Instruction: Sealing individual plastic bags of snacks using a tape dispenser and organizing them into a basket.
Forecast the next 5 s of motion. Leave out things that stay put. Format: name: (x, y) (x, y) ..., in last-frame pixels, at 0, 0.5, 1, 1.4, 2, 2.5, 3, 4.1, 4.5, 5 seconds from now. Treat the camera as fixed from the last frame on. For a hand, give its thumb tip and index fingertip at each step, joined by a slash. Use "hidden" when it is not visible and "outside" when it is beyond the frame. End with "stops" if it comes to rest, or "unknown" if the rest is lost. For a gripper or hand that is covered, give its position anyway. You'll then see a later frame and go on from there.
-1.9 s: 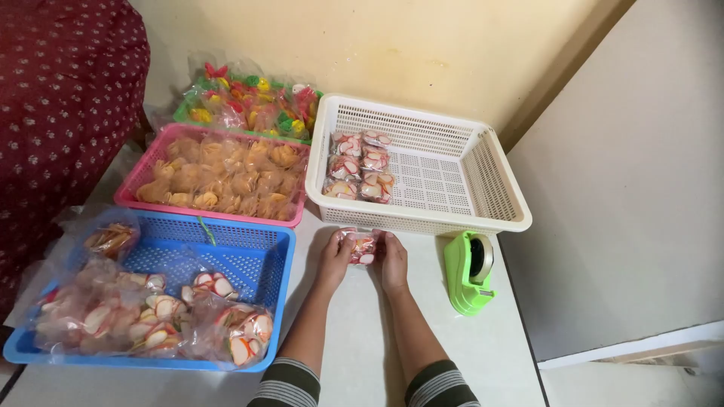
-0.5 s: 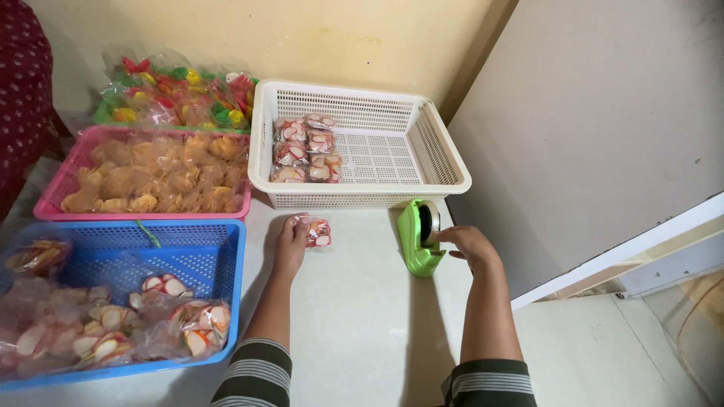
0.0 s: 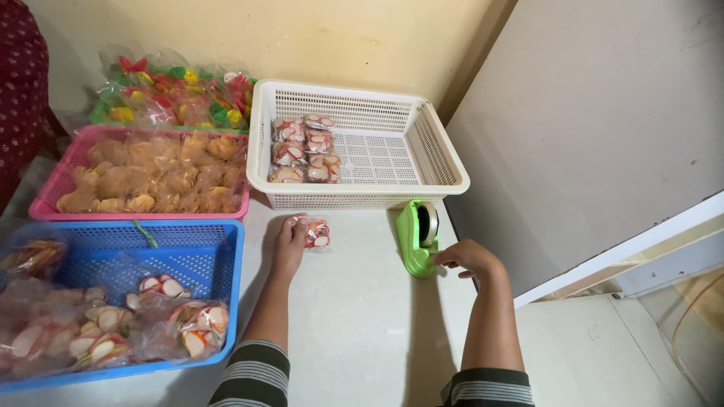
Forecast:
left hand: (304, 218)/(303, 215) (303, 218)/(303, 214) (302, 219)/(302, 214) (304, 219)/(303, 216) (303, 217)/(302, 214) (305, 217)/(305, 213) (305, 218)/(306, 214) (302, 218)/(304, 211) (299, 218)/(304, 212) (282, 215)/(293, 204)
right hand: (432, 262)/(440, 260) (434, 262)/(440, 265) (428, 260)/(434, 265) (441, 266)/(446, 267) (326, 219)/(321, 211) (315, 222)/(317, 216) (311, 225)/(308, 219) (307, 220)/(311, 218) (322, 212)/(314, 220) (321, 214)/(321, 209)

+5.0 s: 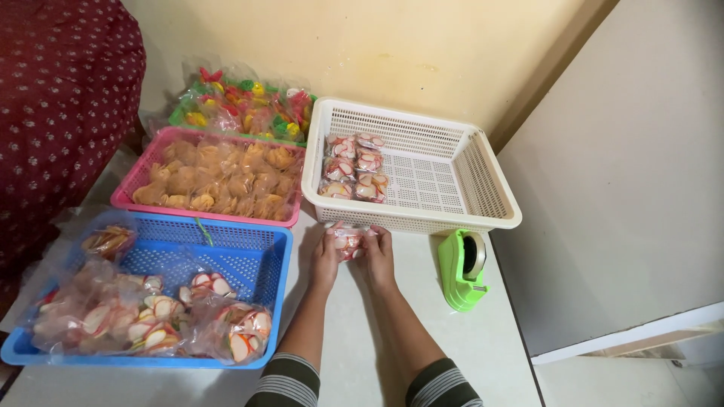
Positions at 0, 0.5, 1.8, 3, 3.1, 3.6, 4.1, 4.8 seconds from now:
clear bag of red-edged crackers: (350, 241) (354, 237) (358, 242) (359, 252) (360, 251) (358, 241) (355, 236) (357, 242)
left hand: (330, 228)/(340, 219) (331, 231)/(337, 218) (360, 242)/(340, 222) (338, 231)/(344, 229) (342, 230)/(346, 226) (352, 239)/(338, 222) (354, 239)/(336, 219) (359, 238)/(348, 230)
right hand: (366, 232)/(366, 227) (343, 245)/(364, 229) (366, 234)/(365, 233) (377, 238)/(378, 239) (380, 238)/(379, 239) (364, 235)/(363, 232) (362, 239)/(364, 226) (364, 239)/(363, 236)

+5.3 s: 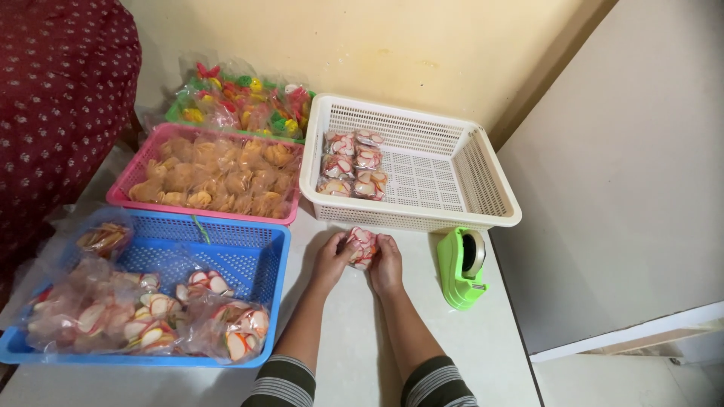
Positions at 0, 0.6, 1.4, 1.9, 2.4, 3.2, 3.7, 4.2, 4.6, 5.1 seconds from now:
clear bag of red-edged crackers: (361, 246) (348, 237) (357, 239) (355, 238) (354, 238) (381, 168) (374, 186) (375, 194) (380, 194) (382, 195)
left hand: (361, 240)/(351, 234) (346, 234)/(336, 232) (357, 237)/(345, 229) (356, 234)/(343, 225) (354, 235)/(344, 227) (383, 167)/(364, 161) (363, 185)/(368, 178) (363, 194)/(356, 197) (375, 188)/(372, 189) (376, 189)/(373, 194)
right hand: (382, 235)/(378, 241) (361, 238)/(361, 228) (358, 240)/(362, 232) (359, 241)/(362, 227) (361, 241)/(363, 227) (393, 173)/(401, 161) (383, 190)/(389, 179) (374, 200)/(379, 192) (384, 202)/(383, 191) (391, 196)/(386, 188)

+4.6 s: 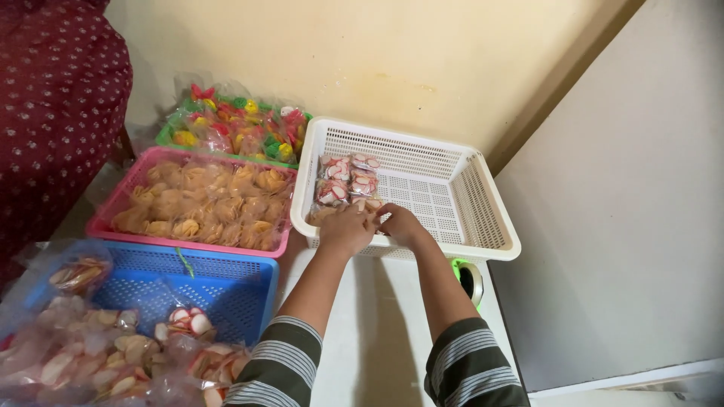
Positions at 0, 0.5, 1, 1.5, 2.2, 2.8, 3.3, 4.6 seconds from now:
clear bag of red-edged crackers: (374, 223) (376, 223) (359, 222) stops
clear bag of red-edged crackers: (79, 275) (79, 275) (79, 275) (79, 275) (75, 278) (141, 250) (169, 244) (354, 285)
left hand: (369, 218)/(366, 217) (370, 219)/(367, 223) (371, 233)/(367, 222) (341, 247)/(342, 223) (115, 223)/(112, 208) (112, 245)/(109, 231) (158, 221)/(151, 201) (340, 254)/(331, 239)
right hand: (379, 230)/(378, 218) (386, 223)/(381, 214) (375, 223)/(376, 224) (364, 234)/(359, 228) (185, 222)/(178, 217) (148, 238)/(146, 231) (192, 213)/(195, 193) (362, 245)/(365, 256)

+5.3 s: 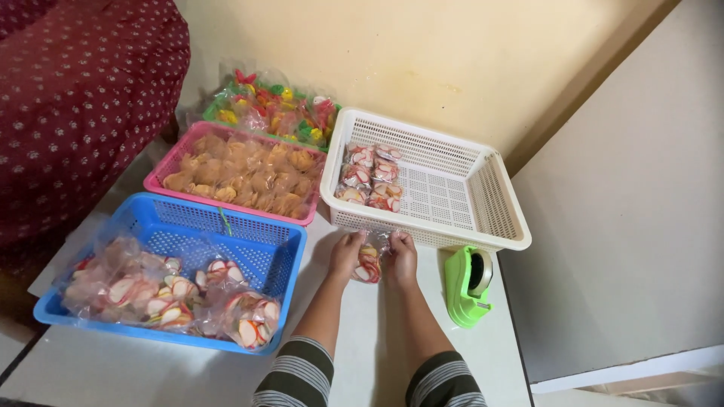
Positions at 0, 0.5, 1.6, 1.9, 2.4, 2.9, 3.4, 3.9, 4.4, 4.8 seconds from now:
left hand: (363, 230)/(363, 236) (366, 245)/(363, 238) (367, 237)/(364, 235) (374, 240)/(367, 234) (363, 237)/(360, 230) (357, 234)/(358, 235) (350, 233)/(353, 232) (340, 230)/(345, 228) (350, 233)/(352, 231) (357, 236)/(362, 235)
right hand: (393, 233)/(394, 237) (387, 235)/(385, 239) (383, 239)/(379, 243) (379, 241)/(378, 245) (376, 245)/(374, 248) (383, 242)/(378, 244) (369, 246)/(369, 250) (359, 249)/(360, 245) (375, 243)/(372, 237) (383, 244)/(378, 241)

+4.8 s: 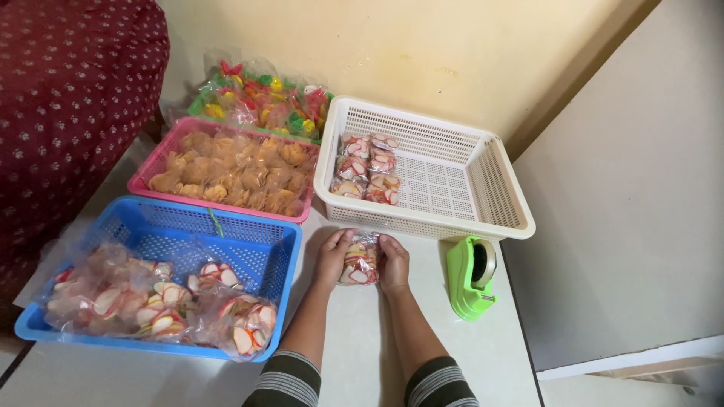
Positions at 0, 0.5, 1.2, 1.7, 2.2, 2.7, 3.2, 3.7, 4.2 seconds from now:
left hand: (354, 230)/(360, 228) (355, 230)/(360, 228) (344, 227)/(361, 232) (365, 242)/(365, 230) (358, 235)/(363, 237) (374, 245)/(368, 235) (368, 243)/(366, 234) (368, 235)/(364, 234) (364, 233)/(361, 232)
right hand: (382, 237)/(376, 234) (376, 238)/(373, 237) (375, 239)/(375, 238) (376, 238)/(375, 237) (376, 236)/(376, 243) (374, 236)/(373, 239) (373, 241)/(374, 236) (364, 248)/(371, 238) (369, 249)/(369, 245)

